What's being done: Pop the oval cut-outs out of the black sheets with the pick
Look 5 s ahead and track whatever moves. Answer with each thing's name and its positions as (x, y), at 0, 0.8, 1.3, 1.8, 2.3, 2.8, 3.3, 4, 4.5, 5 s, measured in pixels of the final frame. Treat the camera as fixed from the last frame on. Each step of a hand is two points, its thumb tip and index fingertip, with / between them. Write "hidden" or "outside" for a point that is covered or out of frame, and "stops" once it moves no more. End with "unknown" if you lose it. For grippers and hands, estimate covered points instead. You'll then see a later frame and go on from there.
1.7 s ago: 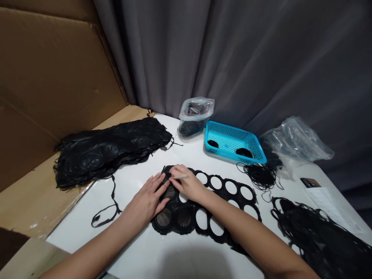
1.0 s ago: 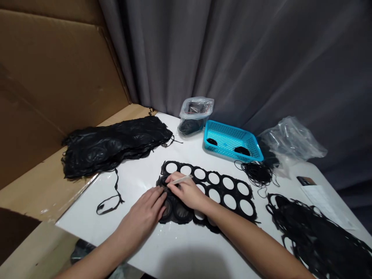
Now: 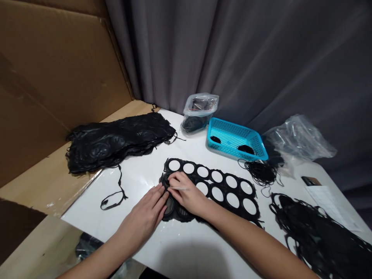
white pick tool: (178, 188) (183, 203) (182, 205) (196, 184) (202, 207) (201, 207) (189, 226) outside (290, 247) (285, 246)
black sheet with oval holes: (209, 191) (209, 199) (209, 200) (209, 199) (210, 196) (211, 195) (210, 194) (211, 187) stops
bunch of black oval cut-outs: (167, 181) (163, 206) (163, 208) (177, 194) (183, 209) (182, 209) (181, 205) outside outside outside
left hand: (165, 206)/(170, 193) (163, 234)/(169, 220) (160, 232)/(169, 220) (159, 231)/(167, 221) (177, 237)/(184, 222) (173, 236)/(183, 222) (172, 234)/(182, 222) (205, 223)/(211, 217) (238, 237)/(254, 231) (237, 235)/(255, 232)
right hand: (169, 190)/(168, 193) (169, 212)/(170, 217) (168, 212)/(172, 219) (182, 187)/(178, 191) (187, 212)/(191, 221) (185, 214)/(189, 220) (185, 212)/(181, 216) outside (267, 233)/(269, 241) (264, 236)/(264, 242)

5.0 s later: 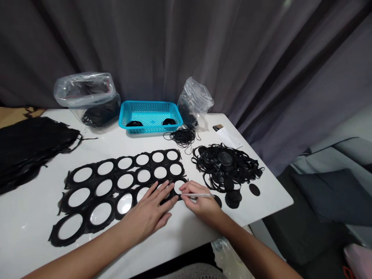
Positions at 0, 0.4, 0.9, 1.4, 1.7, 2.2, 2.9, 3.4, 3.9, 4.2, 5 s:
white pick tool: (196, 195) (216, 155) (190, 168) (186, 180) (204, 139) (184, 154) (189, 152) (185, 146) (184, 155) (184, 150) (182, 158)
bunch of thin black rings: hidden (201, 153) (188, 160) (175, 169) (189, 149) (173, 158) (179, 148) (167, 153) (169, 154) (172, 154) (171, 157)
left hand: (168, 210)/(179, 198) (168, 214)/(180, 202) (167, 197)/(175, 185) (167, 198)/(176, 185) (168, 197)/(176, 184) (170, 186)/(173, 172) (169, 186)/(173, 173) (168, 157)/(169, 146) (164, 147)/(166, 138) (170, 177)/(170, 166) (168, 182)/(172, 167)
right hand: (184, 197)/(183, 202) (205, 155)/(203, 157) (178, 173)/(177, 175) (184, 168)/(180, 169) (194, 141)/(194, 145) (175, 160)/(174, 162) (181, 149)/(180, 152) (170, 152)/(179, 154) (177, 157)/(181, 159) (172, 154)/(177, 157) (172, 163)/(172, 165)

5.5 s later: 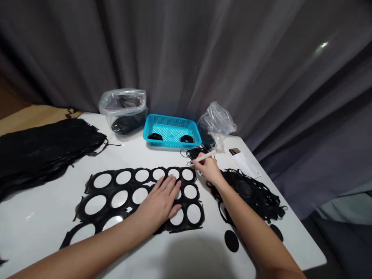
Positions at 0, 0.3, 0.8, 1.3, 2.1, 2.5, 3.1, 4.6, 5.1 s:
white pick tool: (205, 157) (188, 171) (181, 187) (203, 153) (197, 176) (191, 194) (184, 209) (192, 244) (202, 173)
bunch of thin black rings: (191, 163) (176, 173) (175, 176) (187, 160) (176, 186) (176, 193) (175, 194) (178, 216) (186, 177)
left hand: (179, 202)/(181, 184) (174, 207)/(175, 189) (174, 207)/(175, 189) (175, 198)/(176, 176) (172, 189)/(174, 183) (167, 224)/(174, 204) (166, 223)/(174, 203) (169, 255)/(178, 233) (169, 277)/(183, 253)
right hand: (194, 159)/(198, 163) (175, 177)/(178, 180) (173, 185)/(173, 187) (190, 156)/(195, 161) (183, 184)/(191, 184) (176, 199)/(180, 204) (175, 206)/(173, 209) (179, 237)/(175, 239) (189, 177)/(192, 181)

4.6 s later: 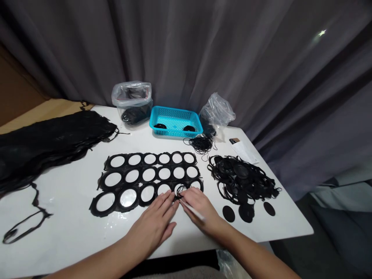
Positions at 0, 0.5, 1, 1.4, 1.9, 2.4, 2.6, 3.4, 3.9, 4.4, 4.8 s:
white pick tool: (192, 210) (202, 155) (181, 194) (178, 203) (191, 152) (180, 171) (178, 174) (181, 146) (176, 158) (181, 148) (182, 143)
bunch of thin black rings: (181, 190) (188, 159) (164, 195) (164, 195) (179, 156) (165, 174) (165, 175) (169, 151) (164, 158) (164, 154) (165, 154)
left hand: (174, 219)/(181, 202) (174, 232)/(185, 215) (162, 229)/(168, 214) (162, 228)/(170, 215) (161, 230)/(173, 216) (162, 206)/(168, 193) (162, 205)/(169, 192) (161, 200)/(169, 186) (163, 187)/(165, 174) (163, 173)/(163, 158) (163, 153)/(166, 137)
right hand: (182, 205)/(179, 206) (190, 159)/(193, 162) (169, 201)/(171, 204) (168, 206)/(168, 210) (180, 155)/(184, 159) (167, 179)/(170, 181) (167, 179)/(169, 182) (171, 151)/(175, 153) (166, 163)/(168, 165) (166, 154)/(172, 156) (168, 153)/(176, 154)

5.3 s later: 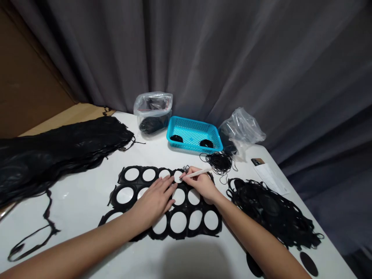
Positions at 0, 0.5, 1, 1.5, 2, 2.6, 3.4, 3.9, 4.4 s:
white pick tool: (196, 173) (195, 177) (196, 175) (194, 178) (210, 152) (199, 162) (178, 173) (172, 190) (177, 175)
bunch of thin black rings: (185, 170) (181, 174) (181, 173) (180, 175) (194, 158) (188, 172) (169, 170) (163, 176) (162, 176)
left hand: (174, 196)/(179, 186) (173, 199)/(179, 185) (173, 199)/(179, 185) (172, 200)/(180, 185) (172, 199)/(177, 185) (177, 194)/(182, 178) (160, 202)/(162, 185) stops
right hand: (183, 176)/(189, 179) (181, 182)/(185, 184) (183, 178)/(186, 182) (181, 182)/(185, 186) (198, 152)/(201, 157) (191, 171)/(194, 170) (164, 181)/(167, 183) (162, 187)/(162, 192) (164, 181)/(168, 184)

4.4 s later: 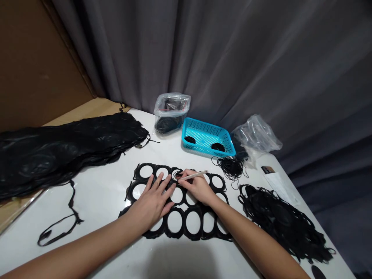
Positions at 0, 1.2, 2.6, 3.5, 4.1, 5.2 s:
white pick tool: (193, 175) (202, 159) (192, 164) (174, 179) (188, 142) (160, 171)
bunch of thin black rings: (178, 174) (186, 168) (178, 172) (168, 170) (181, 145) (149, 171)
left hand: (172, 201)/(176, 185) (180, 192)/(184, 178) (176, 165)/(180, 153) (158, 201)/(162, 184) (157, 201)/(161, 185) (147, 203)/(148, 188)
right hand: (180, 180)/(183, 183) (189, 162)/(190, 162) (185, 171)/(188, 169) (162, 183)/(162, 188) (187, 138)/(184, 143) (146, 180)/(150, 182)

